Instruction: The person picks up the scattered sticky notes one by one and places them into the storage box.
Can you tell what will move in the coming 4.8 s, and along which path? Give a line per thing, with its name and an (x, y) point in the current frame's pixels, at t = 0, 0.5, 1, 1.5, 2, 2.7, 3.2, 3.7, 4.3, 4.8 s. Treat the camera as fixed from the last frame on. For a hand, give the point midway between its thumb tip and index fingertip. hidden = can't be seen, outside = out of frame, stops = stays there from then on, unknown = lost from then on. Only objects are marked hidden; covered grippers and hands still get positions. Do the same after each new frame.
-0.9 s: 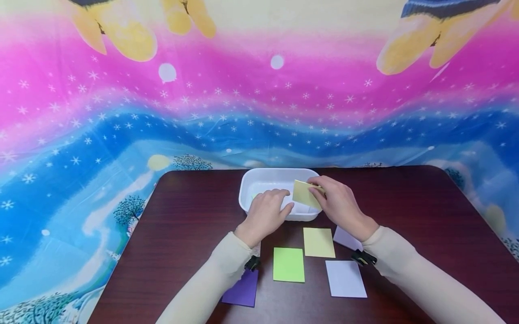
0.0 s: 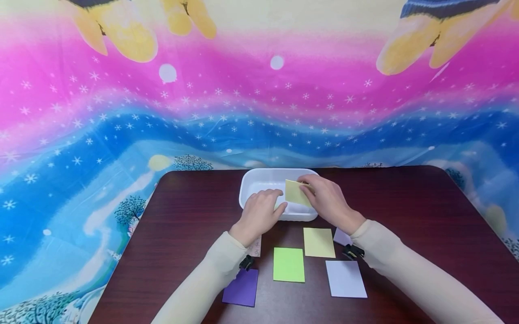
pale yellow sticky note pad: (298, 193) (293, 196) (291, 197) (286, 198) (284, 200) stops
left hand: (287, 199) (284, 198) (280, 197) (277, 196) stops
right hand: (301, 185) (295, 188) (293, 189) (288, 190) (287, 191) (287, 193) (289, 193) (287, 196) stops

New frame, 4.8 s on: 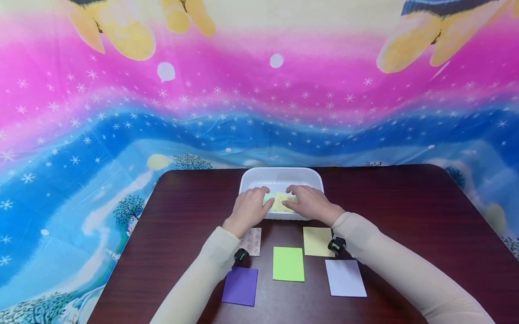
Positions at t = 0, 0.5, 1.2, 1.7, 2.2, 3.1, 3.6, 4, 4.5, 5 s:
left hand: (274, 196) (276, 197) (276, 197) (277, 198) (278, 200) (277, 207) (275, 212) (276, 216) (272, 219) (267, 222)
right hand: (288, 198) (288, 197) (289, 198) (289, 200) (289, 206) (295, 219) (296, 224) (295, 227) (293, 230) (287, 234)

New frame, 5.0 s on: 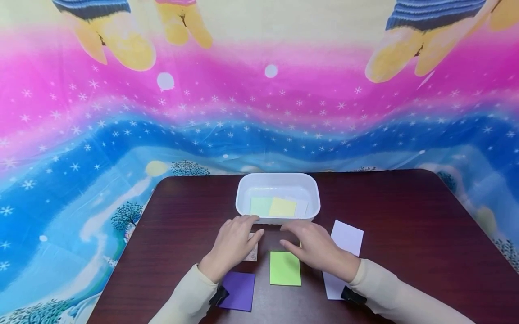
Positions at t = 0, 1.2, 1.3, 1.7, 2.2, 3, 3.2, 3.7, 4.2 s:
floral patterned sticky note pad: (249, 252) (249, 252) (249, 252) (249, 252) (249, 252) (249, 252) (249, 252) (249, 252) (241, 245)
left hand: (263, 226) (248, 231) (247, 231) (245, 233) (244, 234) (246, 238) (245, 240) (246, 244) (244, 245)
right hand: (283, 237) (273, 242) (273, 243) (270, 242) (267, 242) (264, 246) stops

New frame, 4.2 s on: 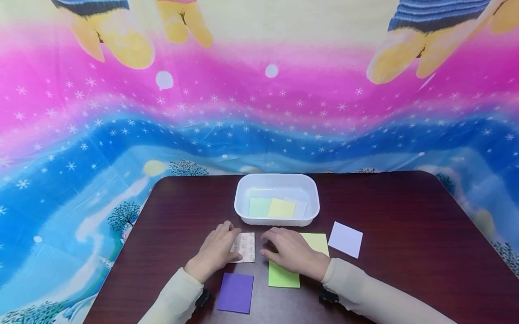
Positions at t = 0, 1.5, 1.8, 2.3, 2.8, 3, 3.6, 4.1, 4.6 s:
floral patterned sticky note pad: (241, 248) (240, 246) (243, 247) (243, 246) (244, 245) (244, 244) (249, 240) (252, 237) (256, 234)
left hand: (242, 246) (238, 240) (240, 241) (241, 242) (241, 242) (242, 241) (247, 236) (251, 234) (253, 230)
right hand: (263, 247) (265, 241) (266, 240) (267, 239) (270, 239) (270, 238) (275, 235) (278, 232) (282, 229)

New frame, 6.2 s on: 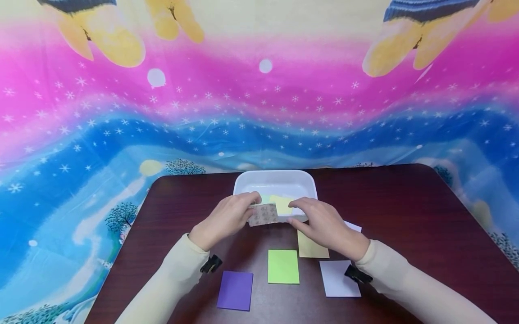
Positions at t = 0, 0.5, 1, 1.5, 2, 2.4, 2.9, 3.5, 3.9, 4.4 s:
floral patterned sticky note pad: (262, 214) (263, 208) (259, 198) (259, 197) (255, 200) (256, 199) (260, 200) stops
left hand: (260, 209) (261, 202) (257, 194) (257, 192) (255, 194) (256, 193) (260, 194) (259, 192) (263, 190) (265, 191)
right hand: (290, 214) (293, 209) (292, 203) (288, 200) (286, 199) (284, 198) stops

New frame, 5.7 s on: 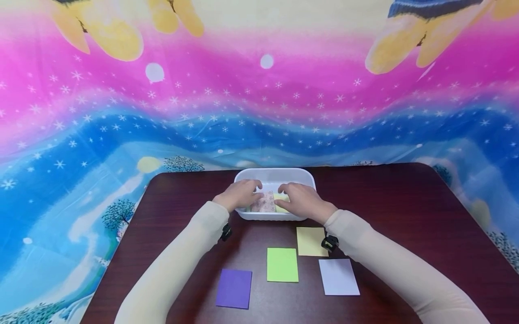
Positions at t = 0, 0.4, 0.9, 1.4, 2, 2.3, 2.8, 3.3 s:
left hand: (265, 192) (266, 193) (268, 194) (274, 196) (281, 199) (285, 201) (291, 204) (295, 206)
right hand: (280, 198) (280, 198) (280, 199) (284, 199) (291, 197) (297, 197) (304, 196) (310, 198)

